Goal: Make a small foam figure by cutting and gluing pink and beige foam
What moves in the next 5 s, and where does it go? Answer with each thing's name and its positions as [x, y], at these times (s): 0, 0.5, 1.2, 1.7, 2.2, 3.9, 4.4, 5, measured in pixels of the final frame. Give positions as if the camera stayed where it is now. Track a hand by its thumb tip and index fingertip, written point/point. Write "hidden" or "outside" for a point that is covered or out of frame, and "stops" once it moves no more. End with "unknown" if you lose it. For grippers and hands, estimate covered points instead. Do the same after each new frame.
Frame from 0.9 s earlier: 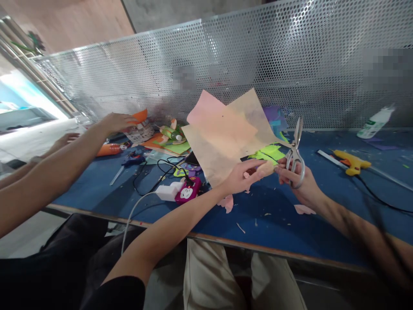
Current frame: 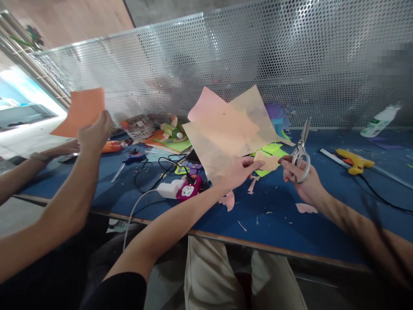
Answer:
silver scissors: [301, 152] [297, 153] [296, 154] [291, 159] [287, 149] [294, 169] stops
beige foam cutout: [267, 161] [269, 166] [268, 172] [258, 165] [261, 176] stops
yellow hot glue gun: [355, 161] [355, 161] [355, 161] [355, 161] [355, 161] [376, 127] [307, 152] [298, 156]
pink scalloped foam piece: [230, 201] [230, 201] [230, 201] [230, 201] [230, 201] [230, 199] [264, 167] [266, 157]
left hand: [265, 163]/[260, 171] [268, 170]/[265, 172] [268, 171]/[261, 176] [263, 165]/[254, 168] [273, 181]/[276, 176] [226, 204]/[231, 194] [262, 170]/[255, 174] [266, 157]/[267, 165]
right hand: [282, 162]/[283, 160] [278, 168]/[280, 163] [275, 171]/[279, 163] [276, 173]/[281, 164] [287, 162]/[291, 160] [357, 145]/[351, 148] [305, 161]/[310, 158] [303, 159]/[305, 153]

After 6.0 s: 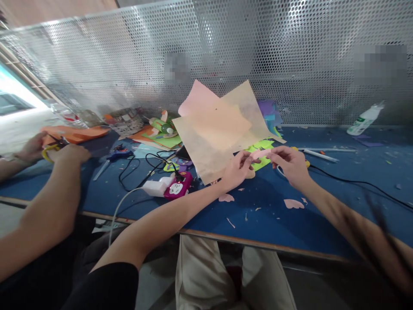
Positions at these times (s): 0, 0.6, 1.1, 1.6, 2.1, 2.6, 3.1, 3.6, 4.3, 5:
pink scalloped foam piece: [261, 154] [259, 155] [260, 157] [261, 158] [261, 158] [261, 161] [259, 161] [259, 159] [243, 145] [237, 142]
left hand: [254, 157]/[255, 158] [253, 157]/[256, 155] [255, 161]/[259, 157] [257, 165]/[262, 160] [259, 161]/[263, 161] [258, 160]/[261, 164] [255, 159]/[258, 161] [254, 156]/[255, 167] [239, 145]/[245, 155] [232, 141]/[237, 150]
right hand: [270, 155]/[271, 157] [266, 158]/[268, 159] [266, 159]/[269, 160] [267, 158]/[270, 156] [265, 161]/[266, 155] [264, 166]/[259, 158] [263, 167]/[261, 158] [263, 165]/[260, 156] [263, 180]/[256, 176] [283, 197]/[286, 198]

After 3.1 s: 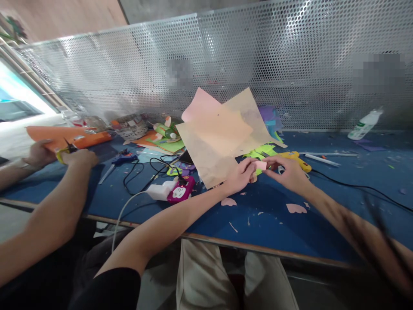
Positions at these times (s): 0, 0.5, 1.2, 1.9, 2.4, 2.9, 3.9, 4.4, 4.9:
pink scalloped foam piece: [261, 165] [261, 164] [246, 150] [240, 147] [261, 166] [258, 164] [260, 165] stops
pink scalloped foam piece: [296, 208] [296, 208] [296, 208] [291, 208] [267, 173] [284, 193] [265, 162] stops
left hand: [257, 163]/[260, 165] [256, 160]/[257, 171] [241, 150]/[247, 160] [235, 146]/[239, 155] [258, 163]/[259, 176] [254, 162]/[258, 171] [257, 163]/[263, 160] [258, 166]/[264, 163] [263, 170]/[268, 162]
right hand: [265, 172]/[262, 162] [265, 169]/[262, 161] [265, 184]/[258, 180] [286, 202]/[288, 202] [282, 166]/[281, 172] [280, 191]/[275, 186] [269, 166]/[270, 166] stops

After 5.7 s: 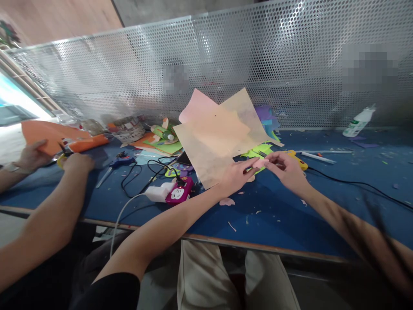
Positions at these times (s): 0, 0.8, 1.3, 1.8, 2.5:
yellow hot glue gun: [294, 156] [294, 156] [288, 156] [290, 153] [296, 148]
pink scalloped foam piece: [263, 163] [262, 165] [267, 195] stops
left hand: [259, 168]/[260, 160] [258, 170]/[261, 162] [267, 197]/[270, 191] [267, 195]/[266, 194] [271, 195]/[265, 192]
right hand: [265, 164]/[266, 162] [264, 165]/[265, 163] [290, 160]/[299, 164] unknown

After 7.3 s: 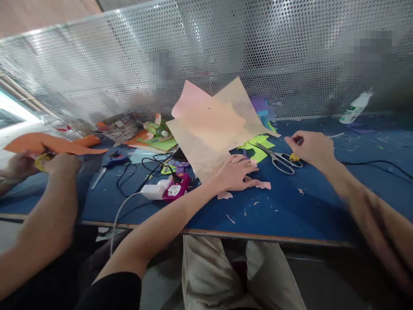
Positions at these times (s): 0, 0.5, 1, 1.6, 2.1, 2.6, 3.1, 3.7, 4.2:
pink scalloped foam piece: [264, 185] [264, 185] [263, 185] [257, 171] [260, 177] stops
left hand: [261, 181]/[259, 169] [262, 182]/[262, 170] [260, 183]/[264, 172] [258, 172]/[255, 173] [256, 176]/[254, 180] [252, 167]/[251, 173] [250, 159]/[249, 163] [249, 162]/[246, 165] [250, 184]/[255, 187]
right hand: [286, 140]/[293, 144] [268, 156]/[271, 158] [264, 167]/[254, 161] [261, 166]/[256, 166] [263, 166]/[262, 167] [268, 159]/[262, 158] [263, 167]/[259, 171] [260, 171]/[260, 170] [260, 172]/[260, 171]

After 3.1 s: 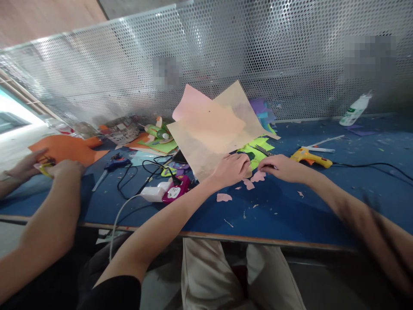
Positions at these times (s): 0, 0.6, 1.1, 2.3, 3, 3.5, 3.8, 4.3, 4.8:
left hand: [250, 162]/[248, 165] [249, 165]/[246, 167] [250, 186]/[255, 189] [253, 162]/[252, 166] [255, 160]/[249, 166] [257, 164]/[251, 172] [258, 164]/[252, 173] [255, 159]/[252, 171] [256, 180]/[258, 173]
right hand: [263, 169]/[259, 173] [260, 173]/[260, 173] [260, 175]/[260, 174] [258, 168]/[260, 168] [257, 162]/[257, 164] [260, 166]/[260, 168] [261, 166]/[262, 169] [264, 166]/[265, 168] [266, 165]/[267, 167]

